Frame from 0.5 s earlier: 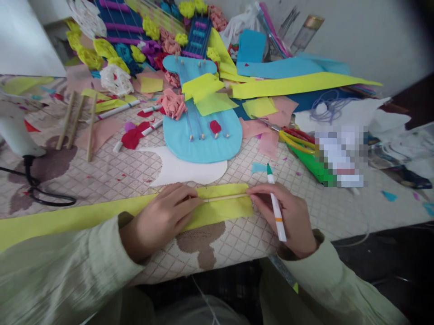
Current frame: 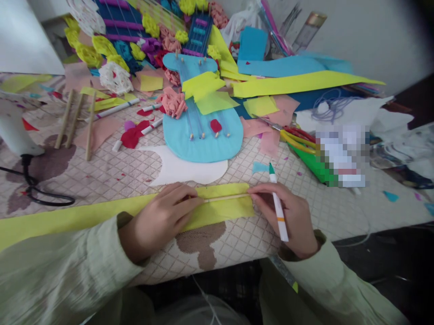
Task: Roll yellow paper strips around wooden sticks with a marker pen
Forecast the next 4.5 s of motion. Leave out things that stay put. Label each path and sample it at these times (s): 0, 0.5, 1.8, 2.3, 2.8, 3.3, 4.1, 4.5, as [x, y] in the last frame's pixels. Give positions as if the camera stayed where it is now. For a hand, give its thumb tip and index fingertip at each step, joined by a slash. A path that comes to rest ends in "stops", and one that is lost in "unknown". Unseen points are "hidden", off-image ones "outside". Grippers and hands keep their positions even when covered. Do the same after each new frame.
white marker with green tip: [278, 203] [280, 201] [256, 198] [256, 199] [256, 199] [255, 200] [257, 203] [258, 206]
right hand: [256, 196]/[253, 192] [259, 196]/[255, 192] [223, 202]/[226, 204] [225, 201]/[226, 204] [223, 201]/[225, 204] [223, 202]/[225, 205] [224, 207]/[227, 212] [227, 208]/[229, 213]

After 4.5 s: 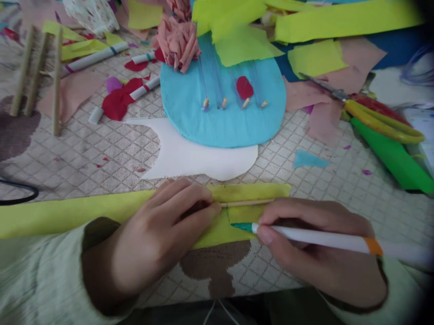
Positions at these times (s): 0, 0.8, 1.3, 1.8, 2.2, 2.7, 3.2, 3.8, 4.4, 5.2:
white marker with green tip: [332, 241] [327, 240] [331, 251] hidden [408, 278] [319, 223] [361, 216] [338, 223] stops
thin wooden stick: [248, 203] [249, 202] [250, 202] [249, 203] [252, 212] [242, 227] [212, 216] [221, 199] [223, 196] [222, 195]
long wide yellow paper strip: [115, 209] [115, 209] [115, 209] [115, 209] [115, 209] [82, 208] [104, 208] [105, 210] [103, 213] [95, 209]
left hand: [211, 218]/[223, 215] [209, 219]/[222, 216] [211, 221]/[225, 212] [210, 219]/[221, 216] [206, 215]/[222, 214] [177, 234]/[197, 227] [159, 236]/[173, 224] [176, 209]/[190, 202] [177, 204]/[190, 202] [177, 203]/[189, 200]
right hand: [259, 227]/[265, 238] [258, 233]/[262, 241] [258, 240]/[265, 252] [426, 177]/outside [381, 229]/[361, 198] [277, 216]/[302, 187] [312, 207]/[337, 180] [297, 213]/[306, 192] stops

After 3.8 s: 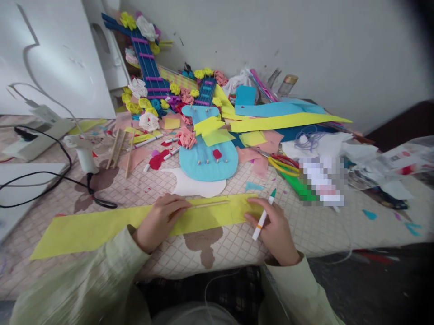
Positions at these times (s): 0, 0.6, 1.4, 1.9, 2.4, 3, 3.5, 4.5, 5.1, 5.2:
white marker with green tip: [264, 216] [264, 215] [264, 216] [265, 216] [270, 217] [288, 219] [269, 197] [221, 193] stops
left hand: [187, 208]/[193, 207] [186, 207]/[192, 208] [186, 208]/[192, 208] [186, 208]/[192, 207] [186, 209]/[192, 209] [184, 205]/[190, 216] stops
right hand: [247, 214]/[249, 202] [248, 214]/[250, 202] [248, 215]/[250, 202] [248, 214]/[250, 202] [253, 212]/[254, 201] [282, 203]/[262, 192] [248, 189]/[248, 194] [202, 198]/[205, 200] stops

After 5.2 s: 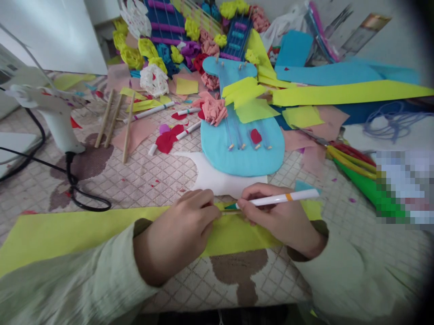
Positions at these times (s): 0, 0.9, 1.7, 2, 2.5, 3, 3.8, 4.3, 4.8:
white marker with green tip: [273, 200] [273, 197] [283, 213] [283, 215] [283, 217] [285, 219] [359, 193] [347, 183] [326, 203]
thin wooden stick: [234, 212] [235, 212] [236, 212] [236, 212] [236, 213] [237, 213] [242, 212] stops
right hand: [239, 203]/[242, 206] [238, 197]/[241, 201] [242, 212]/[247, 218] [241, 213]/[246, 219] [241, 216]/[246, 222] [242, 220]/[247, 228] [325, 179]/[342, 179] [356, 188]/[363, 182] [381, 183]/[368, 183]

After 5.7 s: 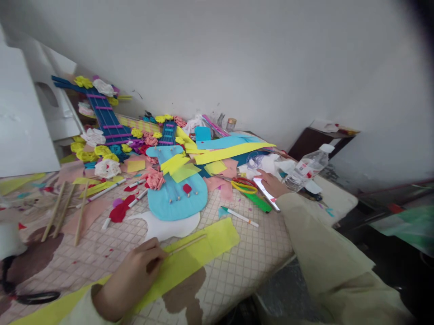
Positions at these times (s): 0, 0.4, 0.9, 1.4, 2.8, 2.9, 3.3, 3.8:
thin wooden stick: [185, 246] [186, 245] [186, 245] [185, 245] [186, 247] [186, 248] [185, 248] [180, 253]
left hand: [162, 258]/[169, 267] [162, 257]/[168, 266] [162, 259]/[168, 267] [163, 257]/[168, 267] [158, 266]/[171, 262] stops
right hand: [263, 181]/[254, 172] [272, 179]/[266, 171] [272, 184]/[267, 172] [276, 184]/[272, 173] unknown

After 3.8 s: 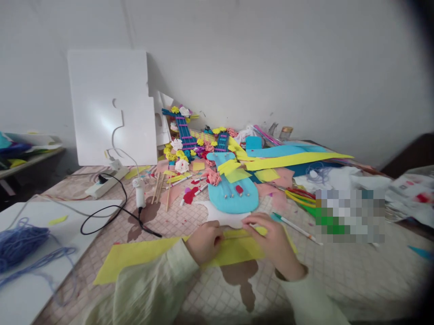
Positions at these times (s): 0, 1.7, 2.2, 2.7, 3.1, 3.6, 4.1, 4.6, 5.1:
white marker with green tip: [297, 229] [297, 229] [297, 229] [297, 229] [297, 229] [297, 229] [297, 229] [296, 226] [302, 217]
thin wooden stick: [235, 237] [223, 236] [221, 235] [231, 235] [230, 235] [237, 236] stops
right hand: [242, 225]/[240, 226] [236, 231]/[234, 232] [236, 231]/[235, 232] [238, 231]/[236, 233] [237, 231]/[235, 235] [366, 229]/[356, 219] [386, 234]/[378, 222] [307, 226]/[304, 219] [301, 213]/[292, 214]

